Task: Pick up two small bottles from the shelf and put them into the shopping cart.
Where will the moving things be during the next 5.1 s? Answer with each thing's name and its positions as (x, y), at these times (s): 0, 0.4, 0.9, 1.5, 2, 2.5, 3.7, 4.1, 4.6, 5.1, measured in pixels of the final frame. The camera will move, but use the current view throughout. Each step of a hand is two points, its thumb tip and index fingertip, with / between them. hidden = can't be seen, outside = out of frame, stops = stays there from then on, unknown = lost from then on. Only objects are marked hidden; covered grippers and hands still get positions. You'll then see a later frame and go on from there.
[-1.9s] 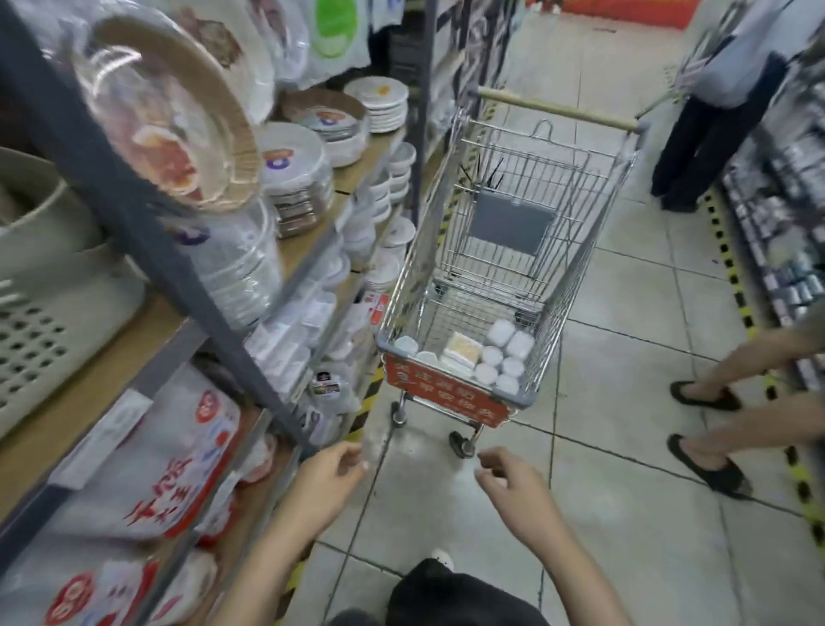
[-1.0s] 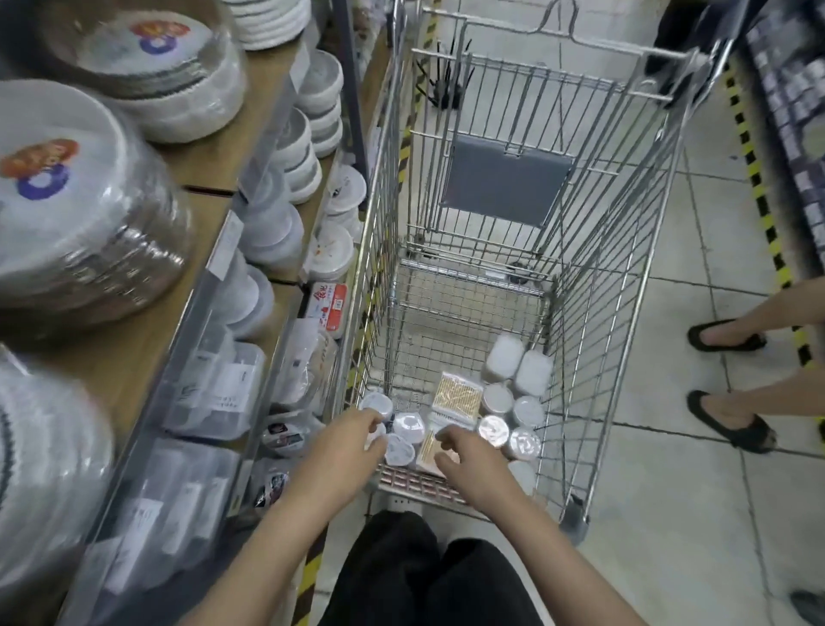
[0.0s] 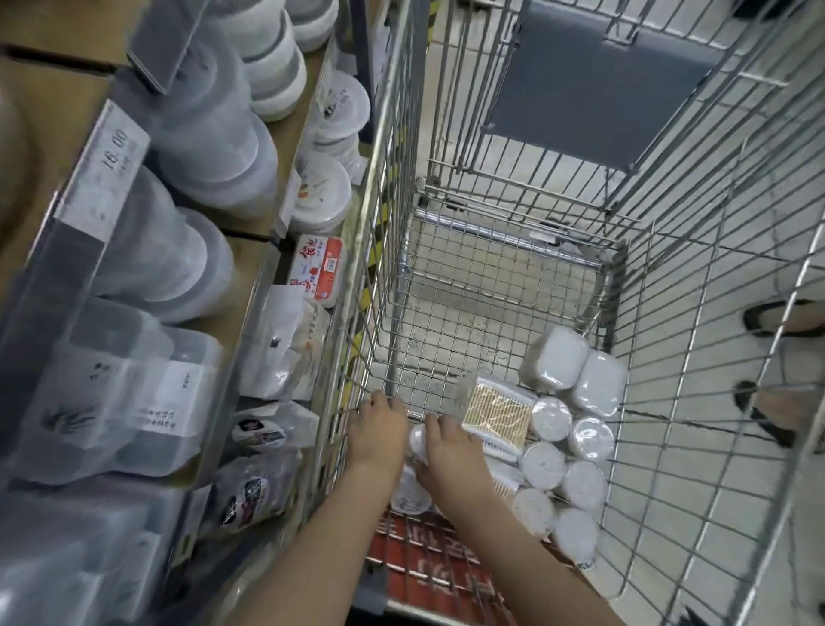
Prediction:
clear floss pick container: (410, 412) (424, 404) (483, 488) hidden hidden hidden hidden hidden hidden hidden
clear floss pick container: (419, 441) (458, 429) (612, 506) hidden hidden hidden hidden hidden hidden hidden
left hand: (385, 418)/(390, 392) (428, 414)/(411, 364) (532, 522)/(475, 412) unknown
right hand: (415, 498)/(428, 446) (444, 437)/(459, 386) (612, 528)/(629, 441) unknown

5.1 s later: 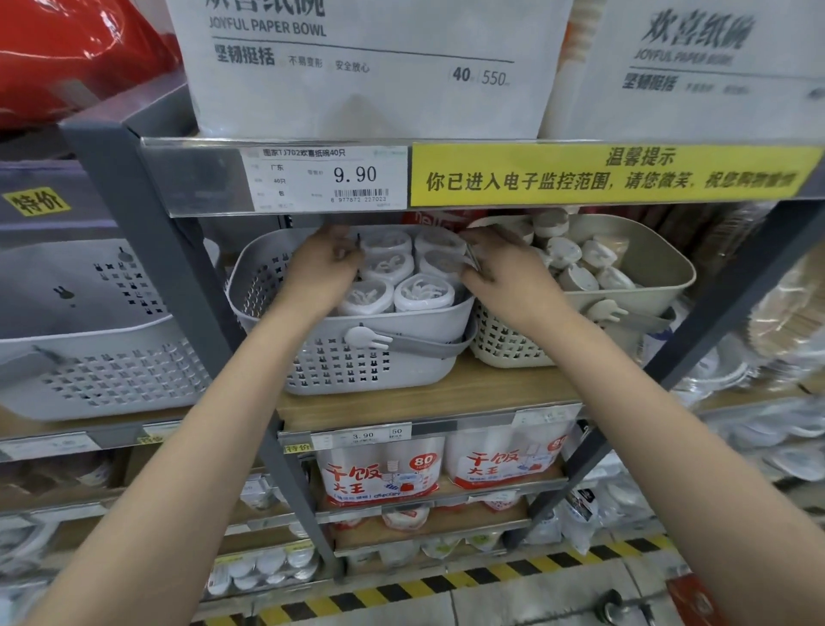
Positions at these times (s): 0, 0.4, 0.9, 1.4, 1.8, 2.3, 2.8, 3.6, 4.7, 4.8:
clear floss pick container: hidden hidden (715, 581) (715, 581) hidden hidden hidden outside (496, 422) (434, 411)
clear floss pick container: hidden hidden (735, 619) (735, 619) (735, 619) (723, 622) outside outside (613, 428) (556, 417)
left hand: (364, 253)/(360, 235) (554, 396)/(558, 354) (791, 592)/(784, 568) (810, 599)/(808, 594) (788, 597)/(790, 597) (724, 584)/(731, 583) (711, 582)/(714, 586) outside (516, 421)/(485, 375) (436, 407)/(416, 359)
right hand: (462, 265)/(463, 235) (644, 442)/(649, 404) outside outside outside outside/(733, 614) outside/(784, 625) outside (632, 441)/(590, 388) (566, 430)/(534, 372)

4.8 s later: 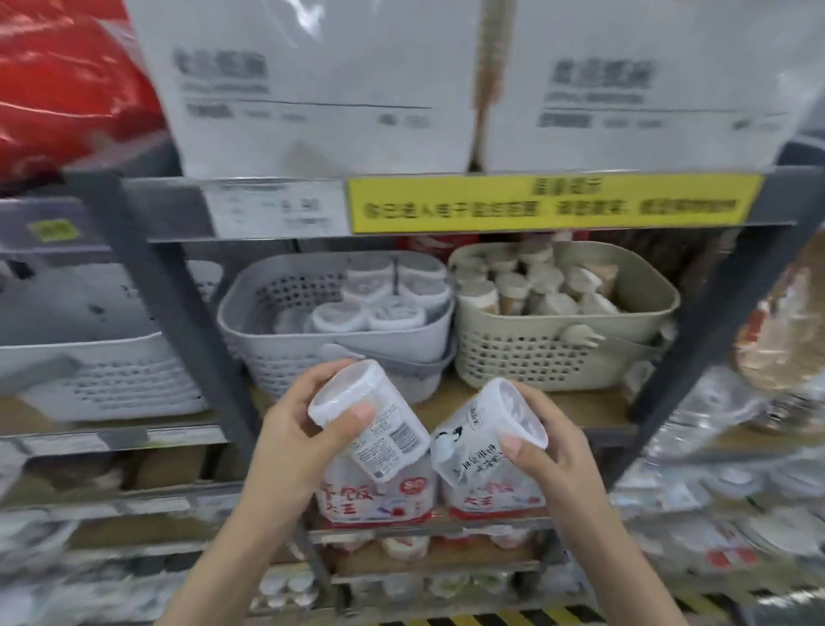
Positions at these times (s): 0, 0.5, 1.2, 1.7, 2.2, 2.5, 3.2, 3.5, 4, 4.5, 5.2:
clear floss pick container: (370, 419) (221, 293) (283, 294) (292, 313) (294, 315) (290, 314) stops
clear floss pick container: (487, 431) (328, 302) (312, 273) (315, 286) (318, 289) (310, 288) (318, 300) stops
left hand: (361, 414)/(359, 370) (246, 297)/(193, 257) (291, 301)/(259, 276) (287, 303)/(280, 315) (284, 309)/(279, 303) (281, 320)/(282, 303) (579, 551)/(603, 513) outside outside outside outside
right hand: (493, 444)/(478, 388) (329, 322)/(353, 272) (301, 266)/(305, 245) (311, 296)/(303, 282) (317, 285)/(305, 270) (323, 281)/(313, 267) outside/(717, 621) outside outside outside outside

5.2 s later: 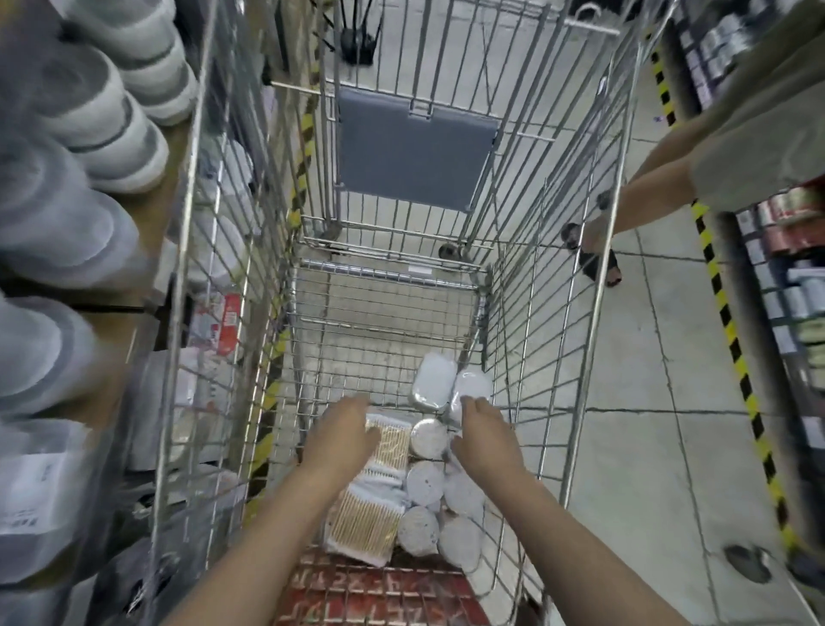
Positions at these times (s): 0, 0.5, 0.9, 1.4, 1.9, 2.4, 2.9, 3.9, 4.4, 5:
square cotton swab box: (434, 382) (440, 373) (436, 368) (351, 347) hidden hidden hidden hidden hidden hidden
square cotton swab box: (472, 388) (458, 388) (458, 395) (458, 379) outside hidden hidden hidden hidden hidden
left hand: (383, 421)/(378, 387) (432, 400)/(438, 344) (442, 396)/(430, 335) (375, 388)/(315, 296) unknown
right hand: (458, 431)/(462, 394) (453, 410)/(472, 350) (458, 416)/(468, 366) (444, 423)/(480, 328) unknown

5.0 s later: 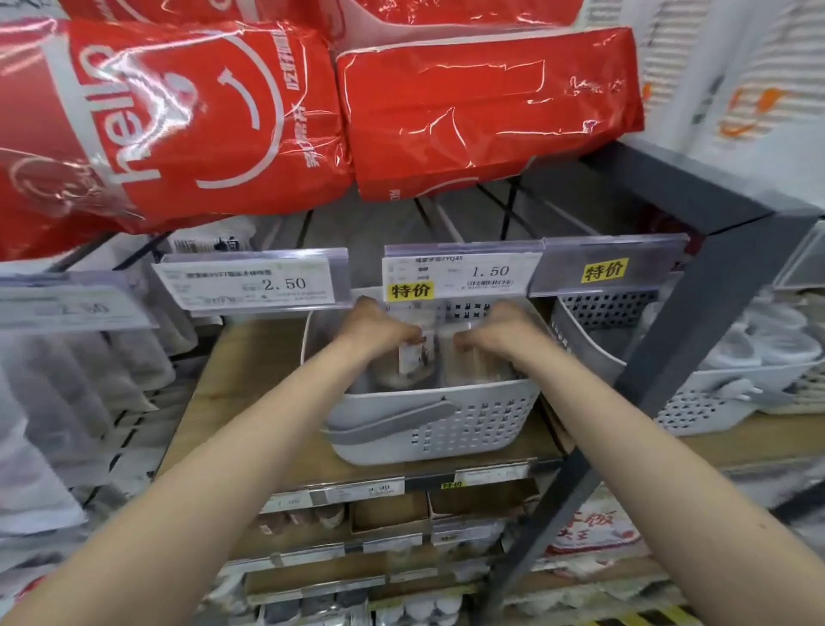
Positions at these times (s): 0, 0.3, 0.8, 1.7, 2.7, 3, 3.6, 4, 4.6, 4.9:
square cotton swab box: (405, 348) (427, 354) (426, 374) (442, 376) (435, 366) (435, 366) hidden hidden hidden hidden
square cotton swab box: (472, 355) (467, 359) (477, 378) (485, 373) (484, 364) (484, 364) hidden hidden hidden hidden
left hand: (425, 338)/(405, 318) (438, 372)/(412, 349) (451, 390)/(411, 361) (442, 380)/(418, 381) (548, 435)/(551, 395) outside outside outside outside outside
right hand: (450, 347)/(467, 335) (458, 365)/(480, 346) (463, 378)/(488, 360) (481, 378)/(492, 366) (648, 493)/(638, 445) outside outside outside outside outside

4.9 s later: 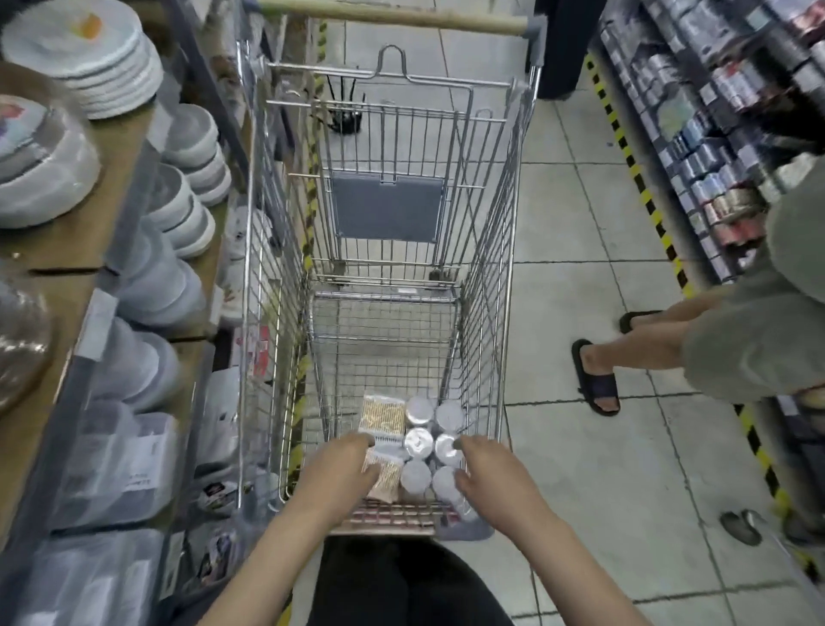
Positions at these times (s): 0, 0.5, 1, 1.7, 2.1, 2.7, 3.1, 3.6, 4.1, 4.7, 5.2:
round cotton swab jar: (420, 412) (420, 412) (429, 410) (410, 353) (346, 337) outside hidden hidden hidden hidden hidden
round cotton swab jar: (450, 417) (445, 414) (439, 411) (440, 365) (422, 354) outside hidden hidden hidden hidden hidden
left hand: (383, 457)/(379, 431) (416, 407)/(414, 390) (430, 418)/(421, 389) (418, 366)/(410, 330) (356, 350)/(337, 309) outside unknown
right hand: (458, 462)/(455, 438) (440, 413)/(445, 395) (448, 415)/(450, 399) (431, 373)/(450, 343) (420, 350)/(442, 307) outside/(254, 613) unknown

